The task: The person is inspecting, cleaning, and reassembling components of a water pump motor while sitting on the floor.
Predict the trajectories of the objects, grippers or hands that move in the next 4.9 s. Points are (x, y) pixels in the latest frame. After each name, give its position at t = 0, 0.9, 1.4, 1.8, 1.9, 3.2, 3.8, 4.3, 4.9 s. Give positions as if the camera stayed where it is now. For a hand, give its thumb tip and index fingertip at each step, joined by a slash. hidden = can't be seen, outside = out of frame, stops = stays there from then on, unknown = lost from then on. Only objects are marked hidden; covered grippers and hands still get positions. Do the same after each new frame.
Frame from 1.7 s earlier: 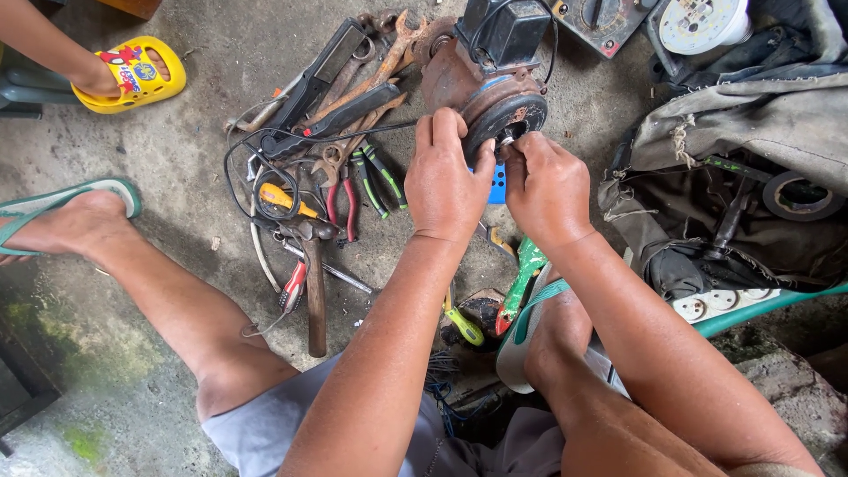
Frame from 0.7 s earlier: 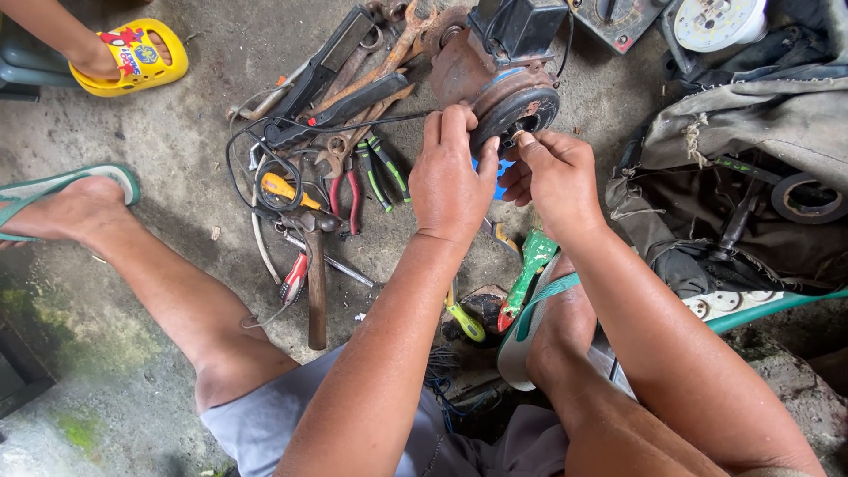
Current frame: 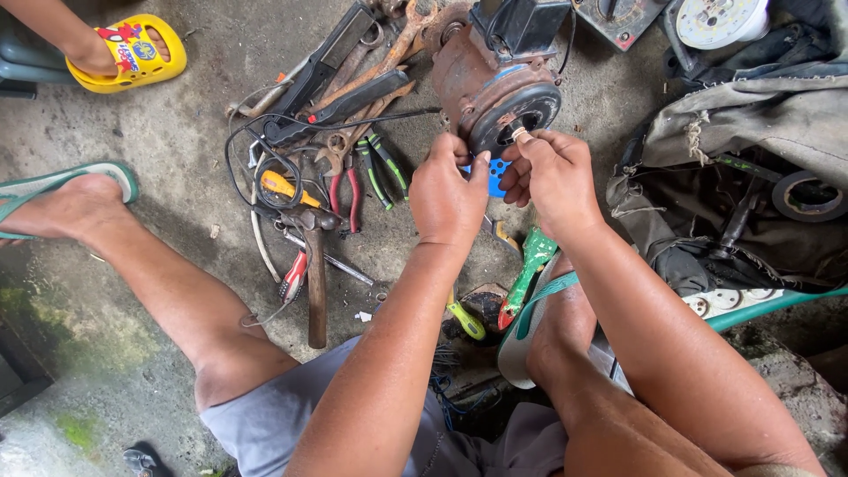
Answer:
red and white flag-pattern screwdriver: (294, 274) (294, 274) (294, 274) (294, 274) (294, 274) (305, 267) (359, 300) (602, 246) (598, 229)
lime green screwdriver: (465, 319) (465, 319) (467, 317) (455, 324) (457, 324) (472, 268) (472, 268) (472, 268) hidden
left hand: (486, 159)/(466, 161) (479, 165)/(469, 170) (449, 295)/(444, 304) (440, 303)/(439, 311) (444, 301)/(440, 310) (314, 280)/(305, 258) (374, 302)/(357, 272) (549, 171)/(551, 162) (524, 132)/(539, 131)
right hand: (526, 139)/(507, 157) (527, 140)/(506, 159) (492, 260)/(485, 257) (488, 294)/(484, 289) (482, 307)/(479, 301) (493, 289)/(493, 280) (491, 289)/(484, 283) (588, 272)/(597, 227) (584, 259)/(594, 219)

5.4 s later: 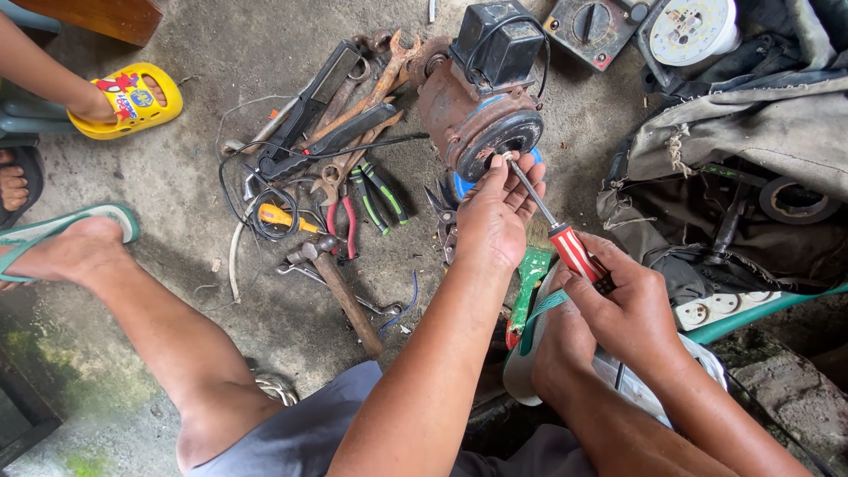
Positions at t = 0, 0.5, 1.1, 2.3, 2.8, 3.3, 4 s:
left hand: (495, 158)/(511, 157) (498, 156)/(514, 155) (497, 159)/(514, 155) (496, 161)/(507, 162) (470, 112)/(468, 162) (483, 115)/(477, 155) (485, 115)/(479, 154)
right hand: (567, 281)/(574, 239) (569, 283)/(577, 237) (583, 277)/(593, 222) (582, 280)/(590, 249) (564, 281)/(582, 249) (569, 272)/(574, 243) (565, 274)/(572, 243)

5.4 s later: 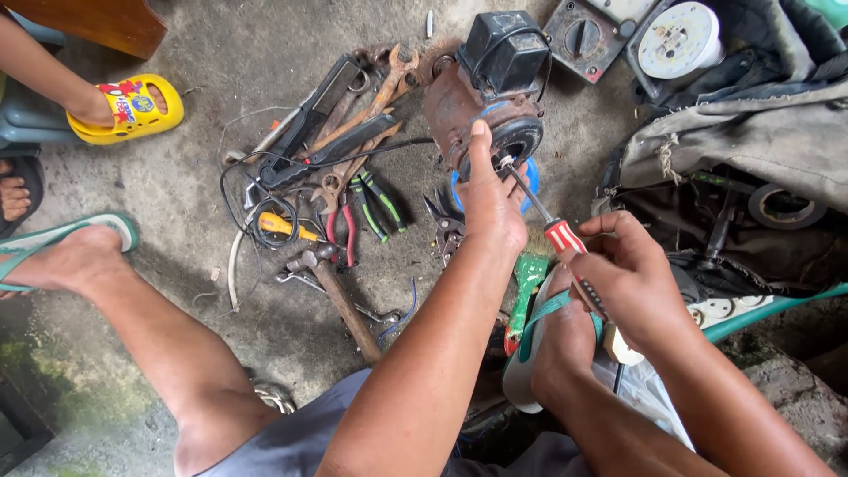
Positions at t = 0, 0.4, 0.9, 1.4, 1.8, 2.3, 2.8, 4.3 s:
left hand: (481, 118)/(478, 155) (480, 118)/(477, 155) (480, 118)/(478, 154) (479, 118)/(478, 155) (476, 118)/(476, 154) (475, 115)/(477, 151) (492, 148)/(510, 170) (479, 131)/(492, 155)
right hand: (574, 254)/(581, 230) (578, 247)/(574, 232) (578, 245)/(572, 230) (563, 246)/(568, 226) (571, 244)/(564, 237) (561, 249)/(565, 222) (557, 243)/(567, 222) (569, 263)/(574, 237)

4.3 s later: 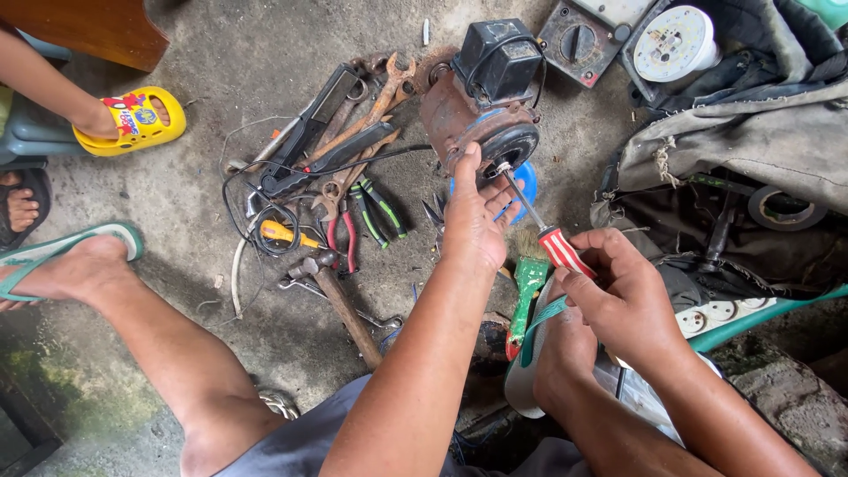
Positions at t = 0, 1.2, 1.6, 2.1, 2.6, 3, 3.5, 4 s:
red and white flag-pattern screwdriver: (564, 253) (566, 250) (573, 250) (574, 248) (574, 247) (568, 249) (568, 250) (606, 250)
left hand: (475, 140)/(489, 163) (494, 167)/(494, 173) (496, 168)/(499, 169) (494, 171)/(500, 171) (496, 172)/(505, 169) (512, 173)/(521, 181) (505, 176)/(515, 171) (502, 167)/(517, 171)
right hand: (566, 270)/(571, 244) (580, 277)/(579, 239) (578, 279)/(581, 239) (581, 278)/(586, 241) (588, 278)/(576, 251) (576, 279)/(580, 256) (591, 285)/(589, 257) (611, 284)/(641, 266)

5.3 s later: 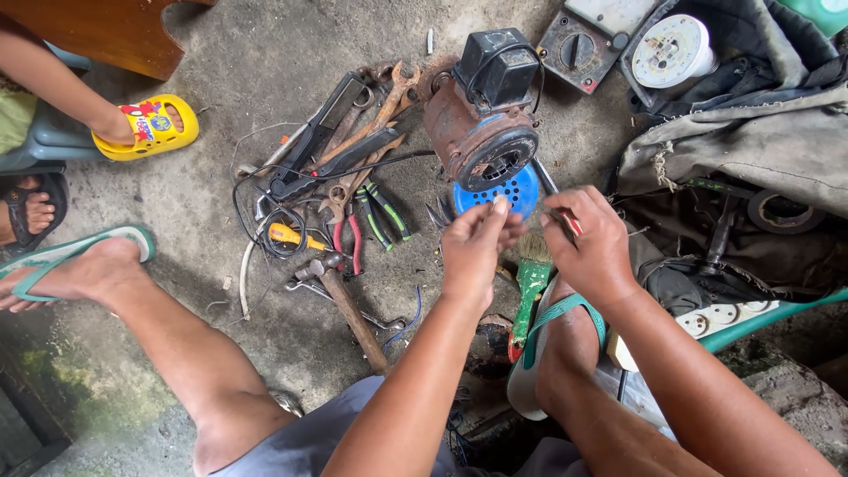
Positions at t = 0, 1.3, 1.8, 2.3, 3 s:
black round motor fan disc: (500, 160) (561, 226) (535, 206) (502, 185) (482, 178)
left hand: (500, 206)/(505, 209) (260, 426)/(276, 415) (218, 239)/(240, 247) (160, 256)/(183, 254) (178, 265)/(172, 281)
right hand: (545, 220)/(545, 205) (565, 232)/(572, 229) (537, 218)/(544, 213) (505, 197)/(513, 199) (483, 188)/(489, 187)

